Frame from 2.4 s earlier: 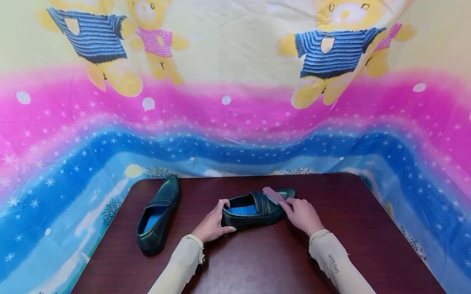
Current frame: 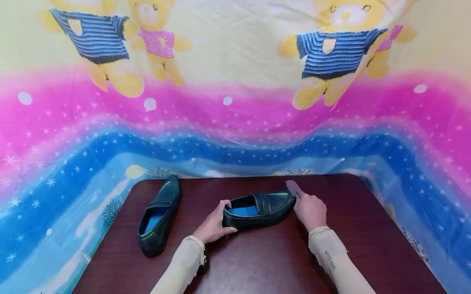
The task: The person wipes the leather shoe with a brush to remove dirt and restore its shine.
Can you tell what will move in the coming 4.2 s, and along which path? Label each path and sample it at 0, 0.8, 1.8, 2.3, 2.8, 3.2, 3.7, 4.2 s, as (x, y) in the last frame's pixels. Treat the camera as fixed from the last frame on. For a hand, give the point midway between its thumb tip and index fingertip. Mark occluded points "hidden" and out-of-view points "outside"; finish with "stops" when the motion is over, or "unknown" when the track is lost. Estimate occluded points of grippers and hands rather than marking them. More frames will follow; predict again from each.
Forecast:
dark green leather loafer: (258, 209) (260, 210) (260, 209) (260, 210) (260, 210) (260, 210) (259, 199) (259, 200)
pink shoe brush: (296, 191) (286, 194) (276, 196) (294, 192) (293, 192) (289, 190) (287, 186) (288, 184)
left hand: (236, 218) (236, 218) (236, 219) (236, 218) (236, 219) (237, 219) (237, 208) (237, 207)
right hand: (298, 196) (291, 197) (281, 199) (300, 195) (300, 195) (297, 194) (294, 190) (296, 189)

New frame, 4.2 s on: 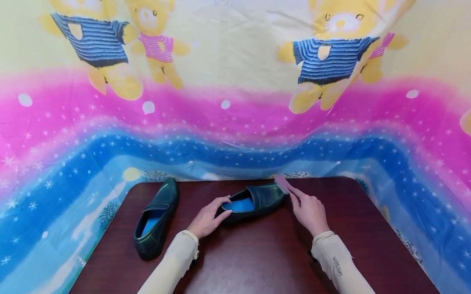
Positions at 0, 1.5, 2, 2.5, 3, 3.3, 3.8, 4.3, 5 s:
dark green leather loafer: (256, 202) (259, 198) (261, 205) (262, 211) (263, 216) (263, 216) (267, 211) (265, 214) (269, 211)
pink shoe brush: (285, 186) (282, 184) (279, 190) (280, 193) (279, 195) (278, 195) (246, 210) (240, 217) (260, 210)
left hand: (234, 209) (231, 201) (235, 216) (229, 216) (237, 221) (237, 215) (236, 210) stops
right hand: (293, 191) (290, 190) (287, 195) (289, 199) (288, 201) (287, 201) (256, 219) (249, 229) (267, 222)

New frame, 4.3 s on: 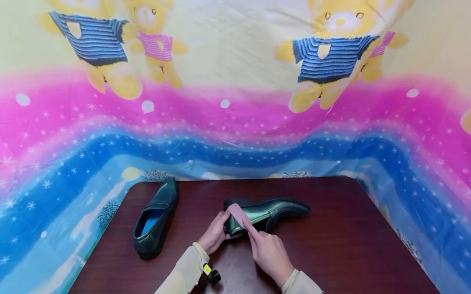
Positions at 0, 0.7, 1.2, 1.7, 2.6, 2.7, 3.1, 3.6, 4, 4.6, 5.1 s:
pink shoe brush: (240, 216) (260, 209) (241, 217) (258, 213) (245, 219) (248, 218) (261, 213) (262, 213) (259, 216) (279, 209) (260, 217)
right hand: (248, 229) (267, 221) (250, 229) (267, 225) (254, 231) (257, 230) (268, 226) (271, 226) (268, 227) (287, 219) (271, 227)

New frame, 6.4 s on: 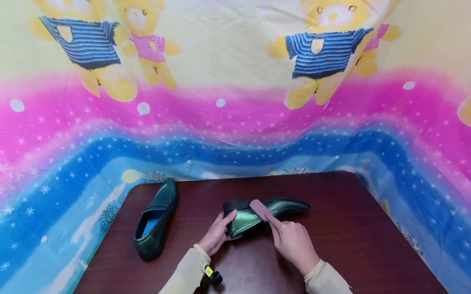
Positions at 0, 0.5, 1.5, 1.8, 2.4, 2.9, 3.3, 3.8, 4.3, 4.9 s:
pink shoe brush: (262, 212) (278, 206) (284, 201) (300, 199) (277, 199) (295, 197) (289, 197) (280, 198) (291, 197) (286, 193)
right hand: (270, 219) (287, 216) (292, 212) (305, 210) (285, 210) (301, 208) (296, 208) (289, 210) (297, 208) (292, 203)

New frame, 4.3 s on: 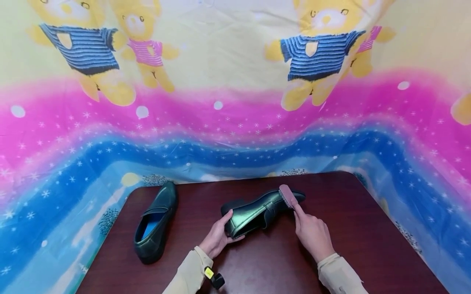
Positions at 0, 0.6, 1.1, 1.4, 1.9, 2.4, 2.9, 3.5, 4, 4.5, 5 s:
pink shoe brush: (289, 198) (284, 193) (300, 194) (305, 195) (288, 193) (300, 193) (284, 193) (303, 195) stops
right hand: (296, 208) (290, 203) (306, 203) (308, 203) (295, 203) (304, 201) (291, 203) (308, 204) stops

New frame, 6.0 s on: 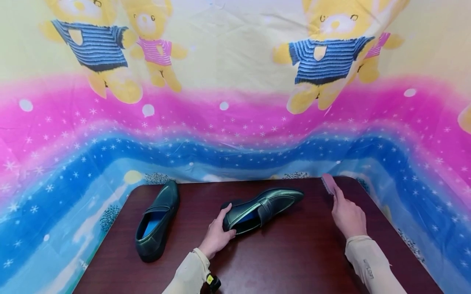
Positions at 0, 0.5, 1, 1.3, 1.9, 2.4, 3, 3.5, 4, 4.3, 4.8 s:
dark green leather loafer: (263, 208) (264, 208) (263, 209) (263, 209) (262, 207) (260, 205) (277, 211) (286, 210) stops
pink shoe brush: (331, 186) (341, 196) (340, 200) (340, 200) (344, 207) stops
left hand: (236, 219) (236, 219) (236, 219) (236, 219) (235, 218) (238, 217) (271, 233) (284, 242) (285, 242) (284, 242) (270, 232)
right hand: (338, 193) (348, 202) (347, 207) (347, 207) (280, 216) (272, 215) (287, 200) (292, 197) (291, 198) (290, 200) (297, 196)

